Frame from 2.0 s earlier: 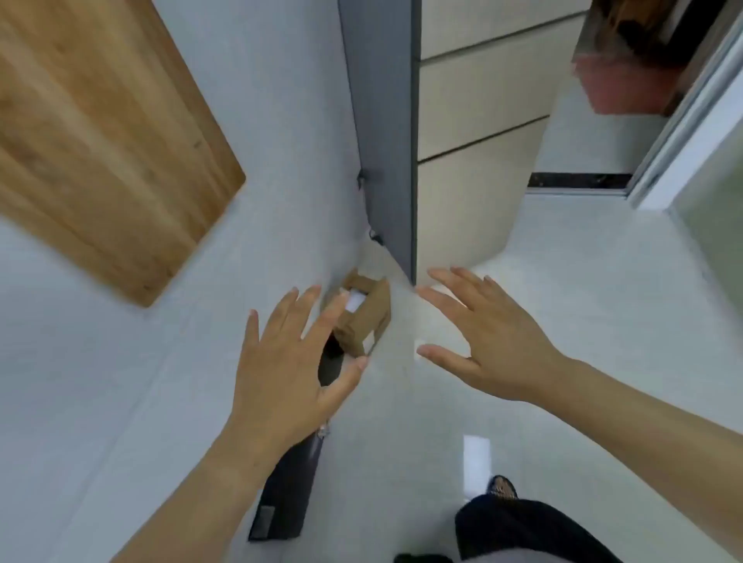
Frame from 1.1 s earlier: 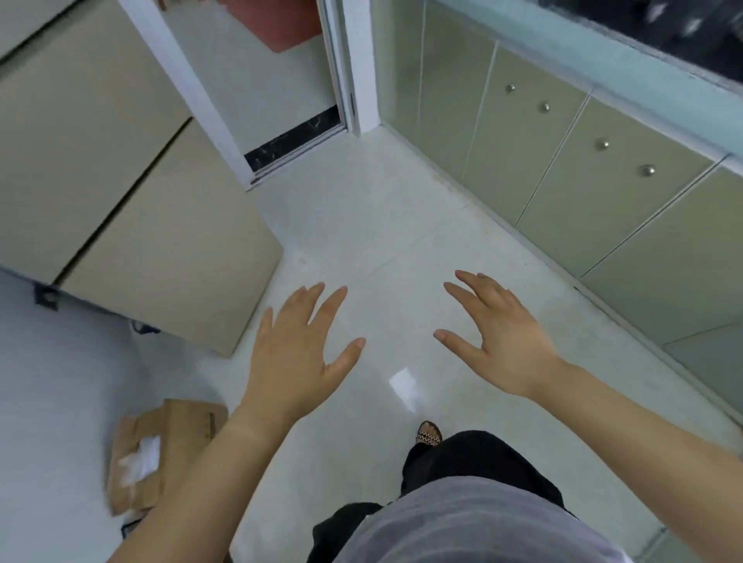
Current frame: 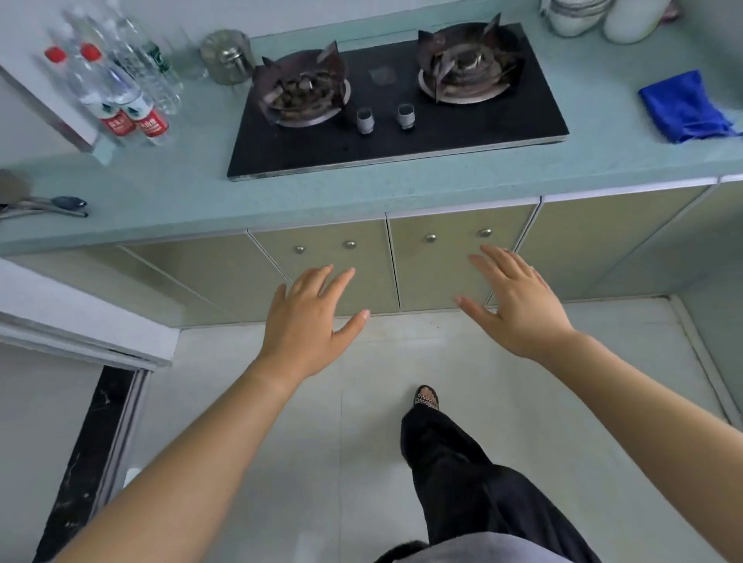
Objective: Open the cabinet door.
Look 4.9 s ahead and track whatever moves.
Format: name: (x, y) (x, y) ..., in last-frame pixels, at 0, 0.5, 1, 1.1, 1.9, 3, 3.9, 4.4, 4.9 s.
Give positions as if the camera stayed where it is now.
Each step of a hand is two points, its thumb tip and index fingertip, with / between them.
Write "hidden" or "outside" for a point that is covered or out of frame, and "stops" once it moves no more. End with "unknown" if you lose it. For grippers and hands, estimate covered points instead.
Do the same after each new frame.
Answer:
olive-green cabinet door: (453, 261) (453, 261) (453, 261) (453, 261) (464, 256) (494, 293) (524, 304) (547, 305) (526, 301)
left hand: (362, 311)/(347, 277) (370, 184)/(371, 172) (386, 190)/(405, 180) (387, 190)/(405, 180) (386, 193)/(406, 190) (478, 196)/(499, 181) (477, 191)/(494, 183) (476, 191)/(494, 183) (472, 199)/(466, 190)
right hand: (456, 296)/(472, 257) (419, 188)/(436, 175) (410, 210)/(438, 213) (405, 207)/(429, 213) (403, 220)/(429, 225) (473, 288)/(493, 280) (552, 275)/(555, 270) (587, 272)/(590, 264) (521, 195)/(525, 187)

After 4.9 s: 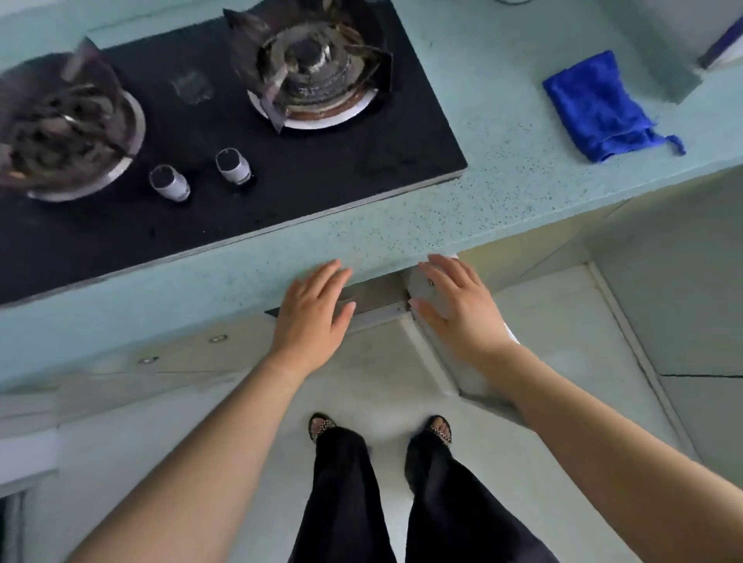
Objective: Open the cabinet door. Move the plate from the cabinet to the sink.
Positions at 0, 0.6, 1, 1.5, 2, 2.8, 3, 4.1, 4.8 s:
olive-green cabinet door: (203, 351) (203, 351) (203, 351) (191, 364) (187, 387) (171, 401) (163, 425) (153, 417) (153, 417)
left hand: (352, 301)/(346, 274) (211, 350)/(200, 340) (199, 322)/(185, 331) (200, 353)/(162, 372) (166, 427)/(129, 429) (86, 487)/(53, 470) (40, 499)/(28, 483) outside/(10, 458) (300, 358)/(297, 335)
right hand: (416, 297)/(423, 267) (248, 296)/(236, 270) (250, 297)/(236, 271) (247, 301)/(232, 273) (121, 354)/(102, 332) (110, 348)/(92, 335) (112, 350)/(95, 336) (120, 424)/(145, 376) (331, 346)/(344, 327)

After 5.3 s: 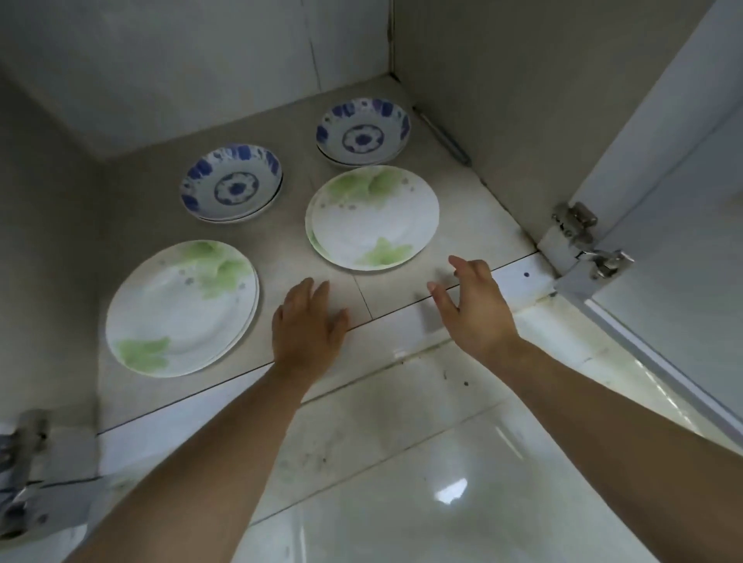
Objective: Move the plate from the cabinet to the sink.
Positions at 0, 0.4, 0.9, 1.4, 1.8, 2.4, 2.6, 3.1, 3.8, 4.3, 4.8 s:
white plates with green leaf pattern: (371, 217) (372, 215) (404, 248) (425, 265) (484, 320) hidden hidden hidden hidden hidden hidden
left hand: (345, 312)/(323, 287) (340, 313)/(322, 288) (328, 307)/(321, 283) (369, 245)/(360, 219) (383, 286)/(376, 251) unknown
right hand: (431, 280)/(452, 254) (416, 221)/(450, 204) (452, 269)/(473, 246) (483, 252)/(494, 234) (571, 294)/(573, 270) unknown

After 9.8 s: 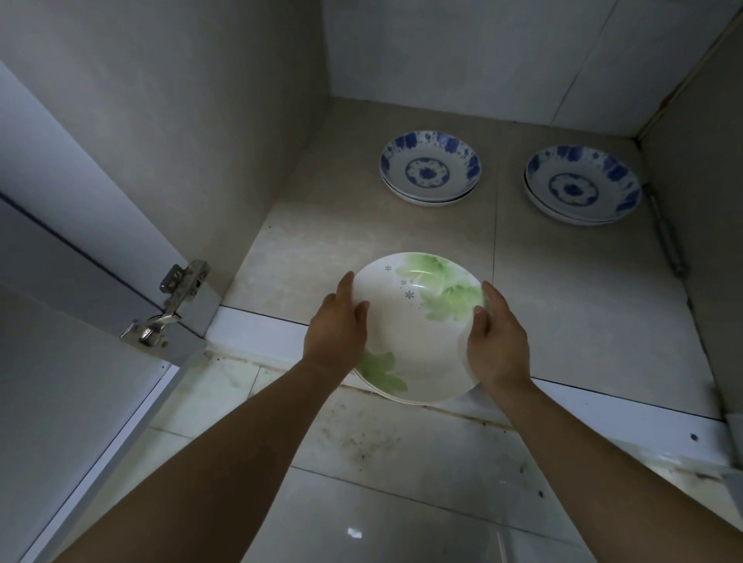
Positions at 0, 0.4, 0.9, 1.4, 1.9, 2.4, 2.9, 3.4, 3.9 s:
white plates with green leaf pattern: (418, 327) (405, 358) hidden hidden hidden hidden hidden hidden hidden
left hand: (365, 300)/(348, 270) (342, 330)/(327, 293) unknown
right hand: (481, 308)/(486, 282) (477, 330)/(479, 302) unknown

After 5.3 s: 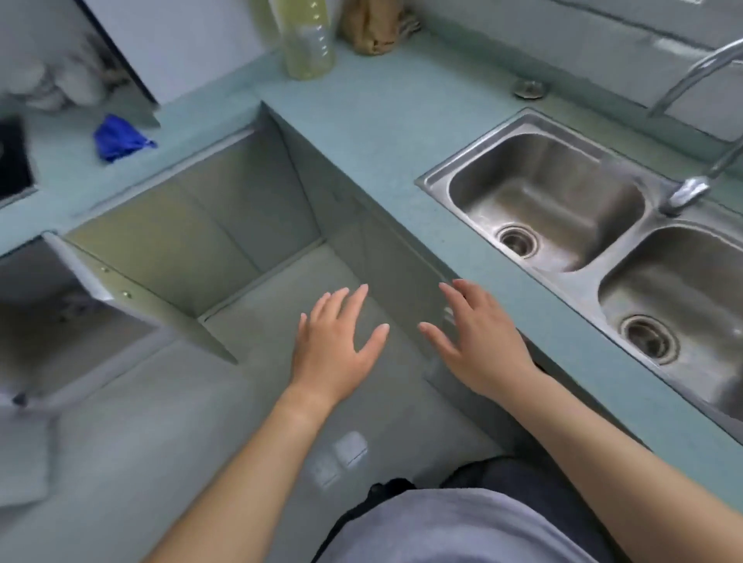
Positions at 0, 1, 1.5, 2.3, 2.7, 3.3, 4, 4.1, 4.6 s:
blue-and-white floral dishes: (75, 308) (75, 308) (75, 308) (75, 308) (75, 308) (75, 308) (72, 309) (73, 312) (77, 326)
left hand: (383, 327)/(362, 285) outside outside (52, 365)/(46, 362) (106, 335)/(101, 328) (121, 313)/(118, 308) (116, 315)/(117, 311) (118, 320)/(118, 317) (113, 333)/(111, 329)
right hand: (422, 323)/(443, 283) outside outside (75, 356)/(81, 344) (124, 329)/(132, 323) (136, 282)/(145, 279) (148, 293)/(144, 291) (149, 298)/(147, 295) (154, 319)/(153, 314)

